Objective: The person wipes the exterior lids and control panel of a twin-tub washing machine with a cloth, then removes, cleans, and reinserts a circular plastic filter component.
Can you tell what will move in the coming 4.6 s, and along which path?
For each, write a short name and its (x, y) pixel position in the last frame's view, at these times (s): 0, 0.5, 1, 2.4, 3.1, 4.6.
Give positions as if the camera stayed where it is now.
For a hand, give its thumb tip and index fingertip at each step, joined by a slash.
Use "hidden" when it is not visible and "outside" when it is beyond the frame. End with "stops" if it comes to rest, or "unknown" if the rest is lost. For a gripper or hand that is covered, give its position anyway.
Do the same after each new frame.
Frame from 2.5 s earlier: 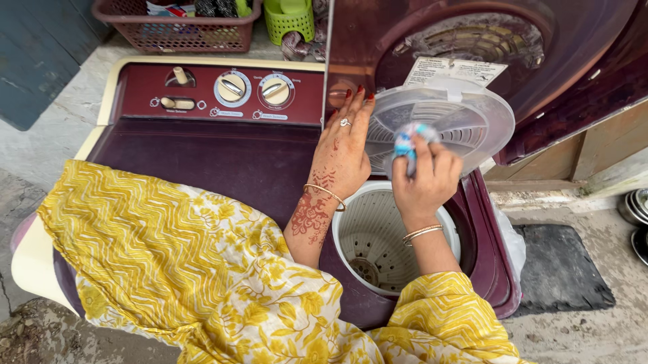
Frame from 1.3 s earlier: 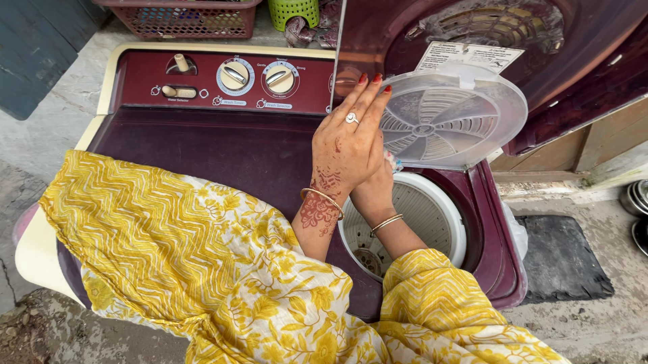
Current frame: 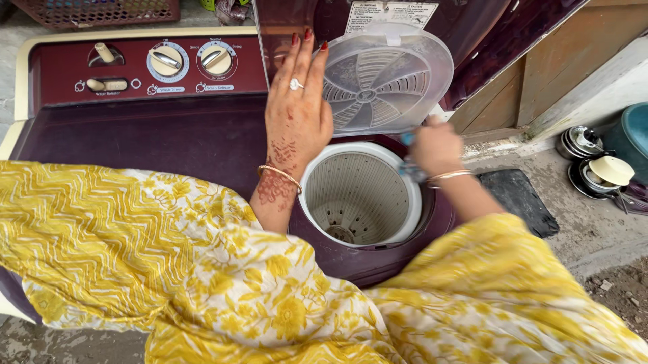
blue and pink patterned cloth: (411, 162) (432, 165) (442, 140) (442, 154) (422, 136) (396, 155)
left hand: (318, 98)/(320, 48) (333, 112)/(335, 49) (342, 110)/(355, 51) (350, 111)/(381, 64) (348, 112)/(373, 61) (340, 114)/(364, 65)
right hand: (418, 145)/(416, 135) (416, 176)/(409, 167) (404, 157)/(396, 151) (415, 160)/(408, 154) (426, 141)/(425, 129) (404, 151)/(404, 142)

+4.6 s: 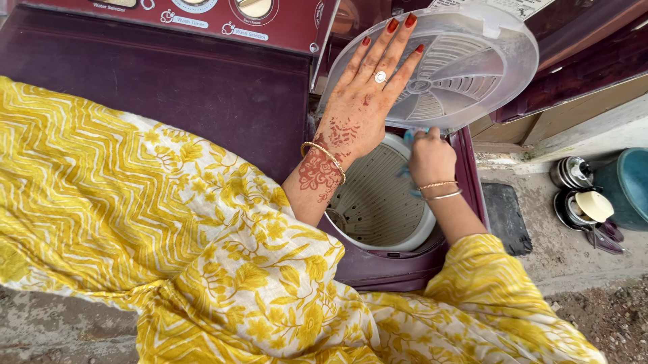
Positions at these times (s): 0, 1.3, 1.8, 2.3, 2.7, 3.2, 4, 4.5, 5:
blue and pink patterned cloth: (409, 152) (378, 136) (385, 137) (347, 180) (431, 135) (473, 168) (462, 220) (474, 222) (475, 204)
left hand: (374, 94)/(421, 44) (353, 95)/(399, 47) (353, 96)/(402, 46) (357, 98)/(405, 49) (358, 96)/(410, 50) (356, 99)/(412, 53) (356, 102)/(405, 55) (360, 101)/(410, 55) (365, 102)/(407, 57)
right hand: (419, 150)/(421, 140) (375, 133)/(374, 134) (402, 141)/(399, 139) (353, 150)/(349, 142) (396, 157)/(397, 144) (431, 185)/(429, 181) (431, 230)/(425, 220) (433, 224)/(431, 218) (438, 207)/(428, 200)

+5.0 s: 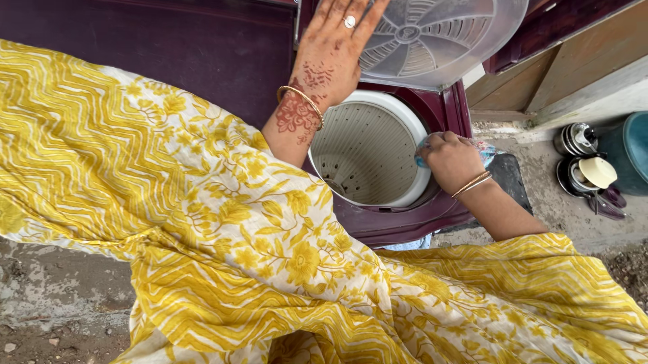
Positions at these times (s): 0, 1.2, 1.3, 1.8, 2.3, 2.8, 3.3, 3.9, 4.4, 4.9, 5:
blue and pink patterned cloth: (471, 153) (398, 201) (382, 201) (338, 193) (333, 186) (329, 179) (345, 172) (330, 166) (412, 194) (370, 107) (370, 105)
left hand: (348, 48)/outside (353, 59)/(378, 6) (351, 57)/(378, 4) (345, 55)/outside (343, 56)/outside (351, 58)/(380, 1) (345, 52)/outside (339, 48)/outside (338, 50)/outside (344, 47)/outside (347, 46)/outside
right hand: (434, 159)/(423, 154) (412, 199)/(394, 196) (397, 201)/(381, 196) (321, 166)/(319, 163) (337, 67)/(315, 67) (332, 167)/(319, 154) (355, 162)/(336, 143) (335, 155)/(320, 143) (416, 181)/(403, 190) (350, 148)/(343, 138) (349, 146)/(345, 140)

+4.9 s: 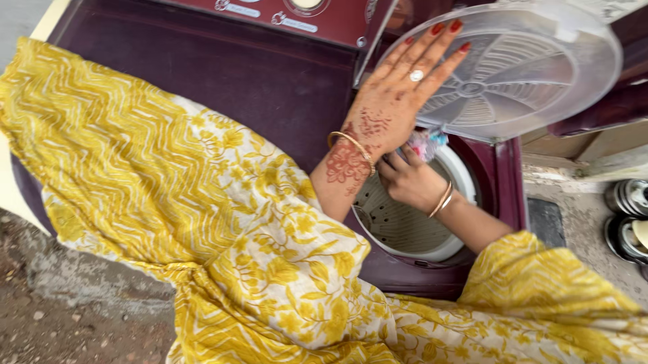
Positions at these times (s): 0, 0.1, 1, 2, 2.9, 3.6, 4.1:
blue and pink patterned cloth: (425, 144) (424, 139) (476, 152) (444, 140) (455, 144) (494, 182) (472, 157)
left hand: (414, 87)/(466, 44) (417, 86)/(469, 46) (390, 153)/(414, 111) (390, 150)/(412, 105) (397, 144)/(421, 104) (390, 152)/(419, 110) (398, 155)/(430, 118)
right hand: (397, 182)/(390, 170) (395, 179)/(391, 171) (448, 184)/(441, 174) (423, 173)/(418, 162) (432, 173)/(427, 159) (451, 195)/(453, 187) (449, 171)/(446, 150)

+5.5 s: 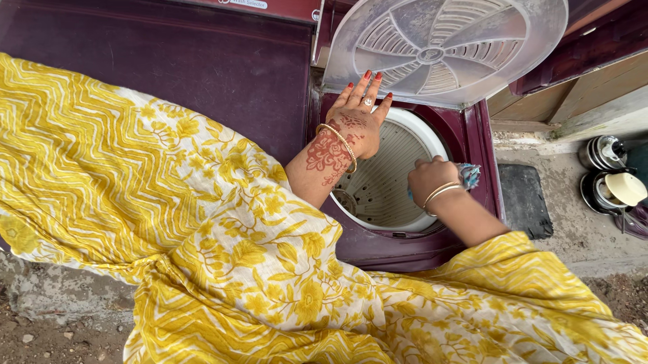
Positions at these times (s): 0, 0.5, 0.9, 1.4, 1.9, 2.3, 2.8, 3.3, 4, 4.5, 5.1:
blue and pink patterned cloth: (463, 176) (457, 169) (402, 214) (410, 205) (384, 218) (356, 204) (347, 184) (365, 165) (387, 143) (401, 148) (285, 67)
left hand: (361, 132)/(389, 95) (369, 130)/(391, 94) (363, 129)/(389, 90) (362, 128)/(389, 90) (362, 125)/(385, 86) (366, 124)/(384, 87) (372, 122)/(384, 89) (365, 131)/(380, 91) (358, 130)/(376, 91) (349, 133)/(359, 85) (159, 152)/(93, 68)
right hand: (420, 191)/(422, 182) (434, 186)/(422, 179) (422, 210)/(402, 204) (415, 203)/(414, 199) (378, 206)/(364, 204) (347, 180)/(341, 172) (329, 135)/(326, 134) (337, 123)/(334, 123) (400, 141)/(397, 139) (420, 150)/(419, 125) (304, 73)/(291, 32)

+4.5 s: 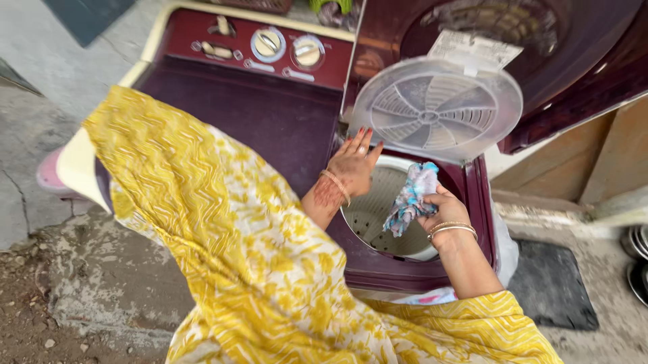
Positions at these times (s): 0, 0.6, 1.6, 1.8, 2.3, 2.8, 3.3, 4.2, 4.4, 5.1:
blue and pink patterned cloth: (413, 197) (325, 121) (233, 80) stops
left hand: (368, 175)/(379, 141) (234, 160)/(214, 105) (178, 126)/(133, 59) (207, 124)/(169, 57) (313, 107)/(304, 38) (420, 108)/(442, 29) (433, 117)/(469, 45) (420, 115)/(439, 35) (420, 118)/(438, 40) (416, 140)/(443, 62)
right hand: (426, 197)/(427, 178) (336, 124)/(332, 98) (219, 95)/(219, 61) (242, 89)/(244, 54) (324, 106)/(317, 69) (456, 103)/(462, 58) (497, 119)/(537, 62) (450, 99)/(482, 47) (449, 103)/(482, 50) (457, 124)/(485, 72)

